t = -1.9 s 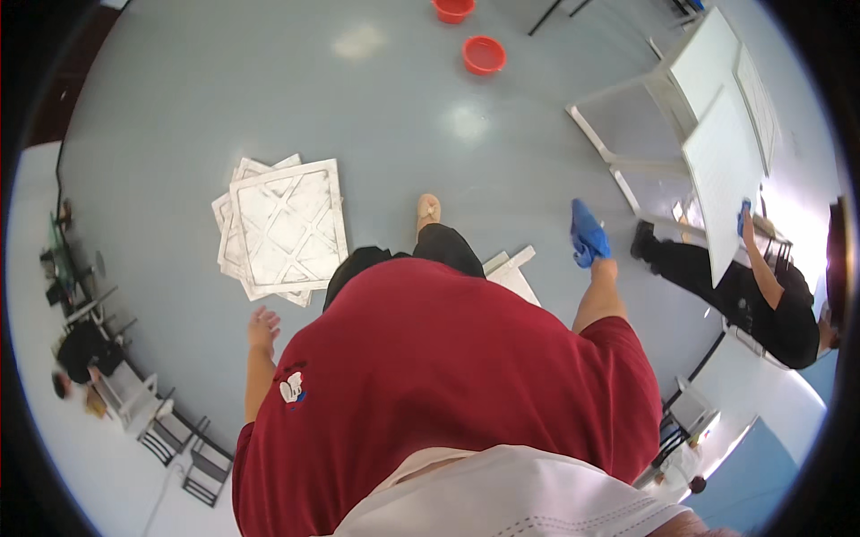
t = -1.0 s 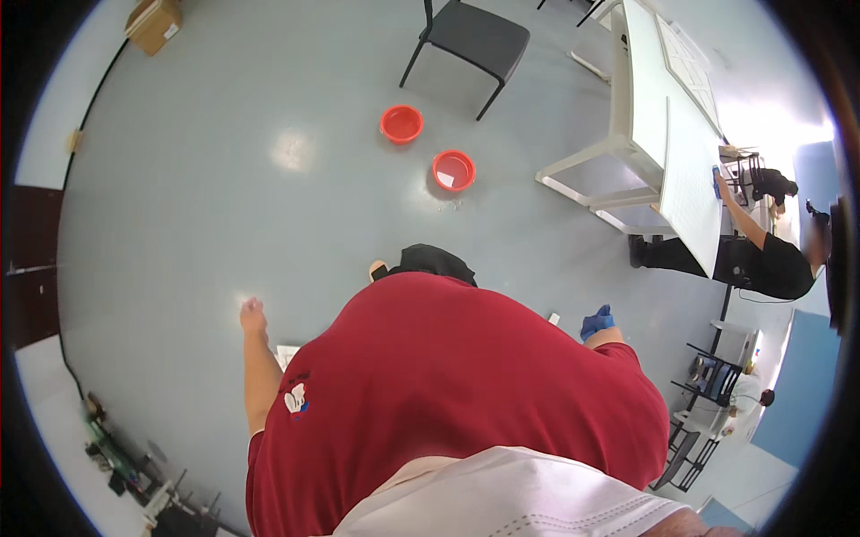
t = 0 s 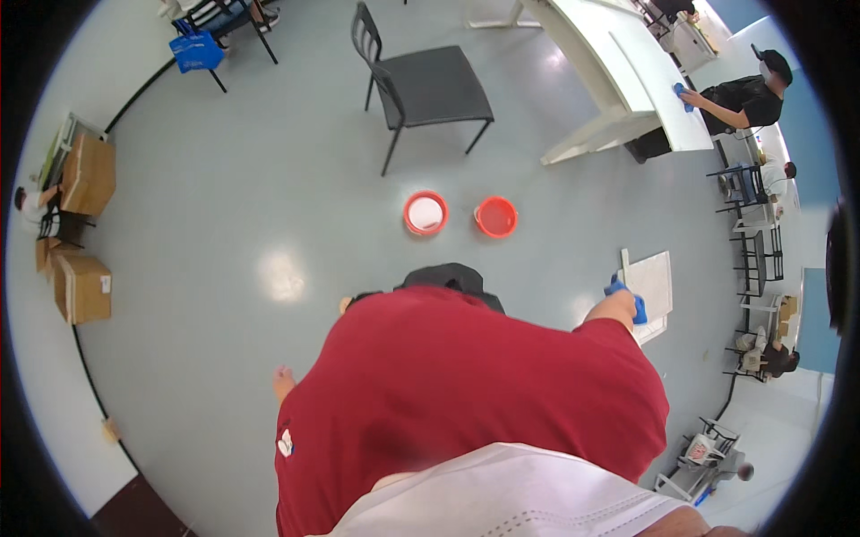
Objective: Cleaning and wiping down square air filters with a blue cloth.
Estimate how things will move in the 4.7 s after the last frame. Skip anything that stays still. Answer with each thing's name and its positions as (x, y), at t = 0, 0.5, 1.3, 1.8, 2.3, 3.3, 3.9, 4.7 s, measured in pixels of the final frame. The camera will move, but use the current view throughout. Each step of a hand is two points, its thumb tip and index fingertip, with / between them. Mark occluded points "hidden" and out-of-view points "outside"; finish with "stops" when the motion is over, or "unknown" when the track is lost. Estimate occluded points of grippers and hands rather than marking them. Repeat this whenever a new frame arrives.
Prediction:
faded light blue cloth: (626, 298) (607, 261) (488, 113) (481, 36) outside outside outside outside
left hand: (289, 368)/(282, 363) (233, 299)/(234, 295) (185, 189)/(188, 186) (200, 146)/(202, 145) (259, 35)/(260, 38) outside outside outside
right hand: (617, 285)/(620, 291) (624, 270)/(618, 265) (484, 109)/(489, 91) (472, 19)/(473, 10) outside outside outside outside

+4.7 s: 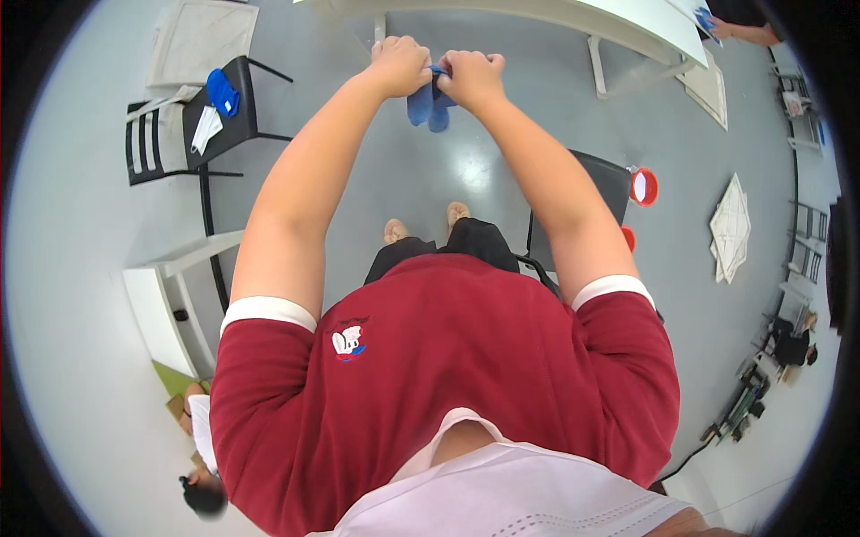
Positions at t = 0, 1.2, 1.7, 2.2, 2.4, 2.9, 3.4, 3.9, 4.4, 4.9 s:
faded light blue cloth: (430, 99) (522, 110) (526, 95) (499, 115) (491, 89) outside outside stops
deep royal blue cloth: (222, 93) (222, 93) (222, 93) (222, 93) (222, 93) (222, 93) (231, 97) (210, 55) outside hidden
left hand: (424, 74)/(419, 66) (342, 327)/(332, 325) (312, 296)/(305, 292) (219, 224)/(218, 223) (230, 208)/(228, 206) (232, 140)/(230, 141) (249, 99)/(251, 104) (209, 56)/(205, 64) outside unknown
right hand: (441, 76)/(444, 70) (540, 92)/(547, 90) (539, 76)/(548, 73) (522, 94)/(538, 95) (517, 36)/(536, 35) outside outside outside outside outside

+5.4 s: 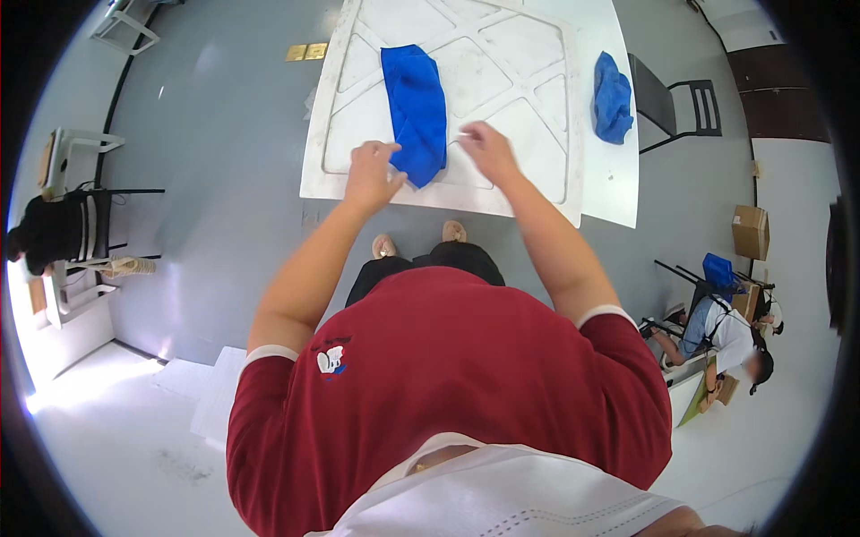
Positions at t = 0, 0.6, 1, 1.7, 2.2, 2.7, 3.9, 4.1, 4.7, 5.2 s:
deep royal blue cloth: (415, 113) (485, 131) (499, 156) (498, 149) (526, 73) (469, 112) (372, 156) (369, 152) (478, 136) (497, 156)
left hand: (400, 173)/(396, 147) (418, 126)/(395, 118) (450, 142)/(434, 138) (432, 152)/(423, 123) (438, 52)/(446, 41) (434, 170)/(445, 130) (394, 172)/(379, 139) (380, 173)/(386, 148) (441, 118)/(470, 116) (406, 122)/(452, 129)
right hand: (461, 139)/(464, 131) (558, 140)/(546, 138) (549, 174)/(544, 152) (556, 169)/(566, 143) (607, 111)/(608, 102) (557, 193)/(564, 175) (525, 193)/(533, 173) (518, 199)/(527, 178) (521, 147)/(509, 135) (539, 157)/(536, 140)

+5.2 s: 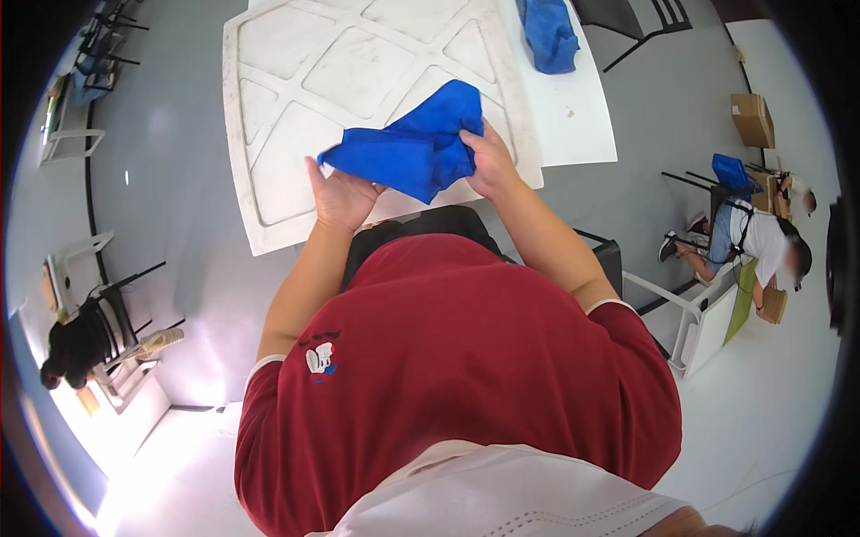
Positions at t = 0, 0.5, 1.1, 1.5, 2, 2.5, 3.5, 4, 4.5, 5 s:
faded light blue cloth: (550, 32) (550, 32) (550, 32) (545, 24) (625, 22) (621, 33) (561, 69) (572, 90) (570, 100) (577, 109)
deep royal blue cloth: (414, 148) (423, 158) (403, 109) stops
left hand: (305, 156)/(360, 137) (369, 177)/(374, 167) (392, 157)/(377, 118) (407, 161)/(395, 128) stops
right hand: (461, 131)/(455, 111) (450, 140)/(458, 118) (553, 81)/(570, 77) (557, 41)/(567, 45) outside (675, 51)/(659, 40) (548, 121)/(550, 118) (556, 158)/(549, 145) (552, 152)/(544, 137) (544, 166)/(541, 155)

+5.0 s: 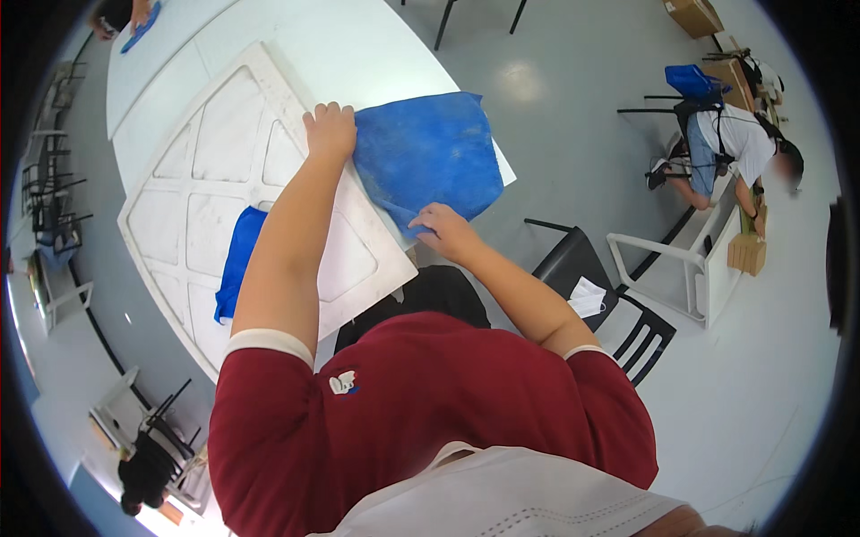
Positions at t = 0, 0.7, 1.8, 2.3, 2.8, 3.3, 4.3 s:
faded light blue cloth: (427, 156) (401, 115) (429, 152) (409, 139) (409, 116) (394, 91) (394, 91)
deep royal blue cloth: (241, 260) (241, 260) (241, 260) (241, 260) (241, 260) (249, 276) (183, 378)
left hand: (348, 124)/(346, 116) (294, 107)/(299, 104) (396, 190)/(405, 164) (343, 233)/(344, 204) (295, 329)/(281, 311) (294, 288)/(257, 271) (174, 389)/(168, 377)
right hand: (424, 236)/(415, 225) (494, 160)/(489, 148) (501, 186)/(508, 183) (437, 129)/(439, 116) (400, 159)/(395, 128) (351, 187)/(336, 155) (322, 295)/(307, 270)

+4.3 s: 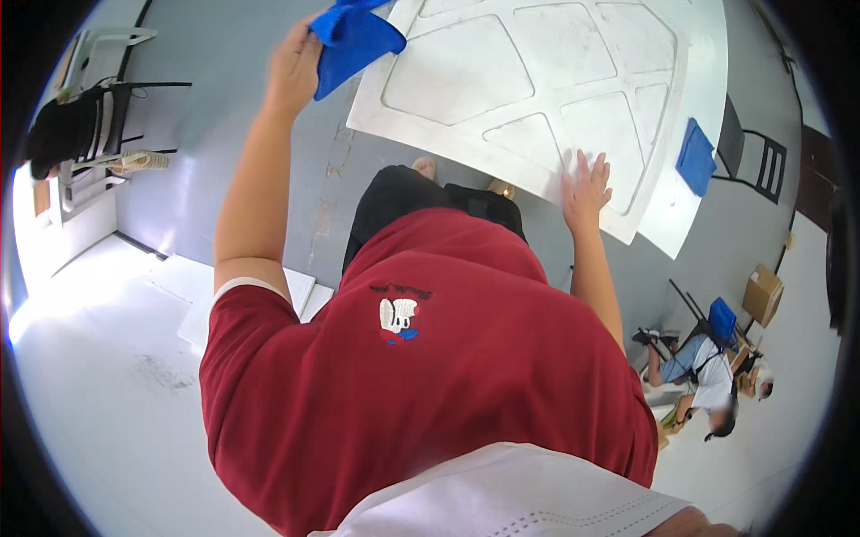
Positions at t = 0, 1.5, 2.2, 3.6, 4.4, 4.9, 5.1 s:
deep royal blue cloth: (352, 42) (462, 105) (424, 107) (678, 249) (644, 124) (653, 91) (651, 89)
left hand: (315, 34)/(326, 19) (473, 159)/(490, 135) (289, 114)/(298, 109) (400, 76)/(409, 74) (465, 134)/(465, 100) stops
right hand: (565, 174)/(580, 151) (540, 159)/(560, 132) (398, 150)/(388, 129) (672, 260)/(685, 261) (639, 140)/(660, 130) (657, 79)/(668, 66) (658, 70)/(668, 59)

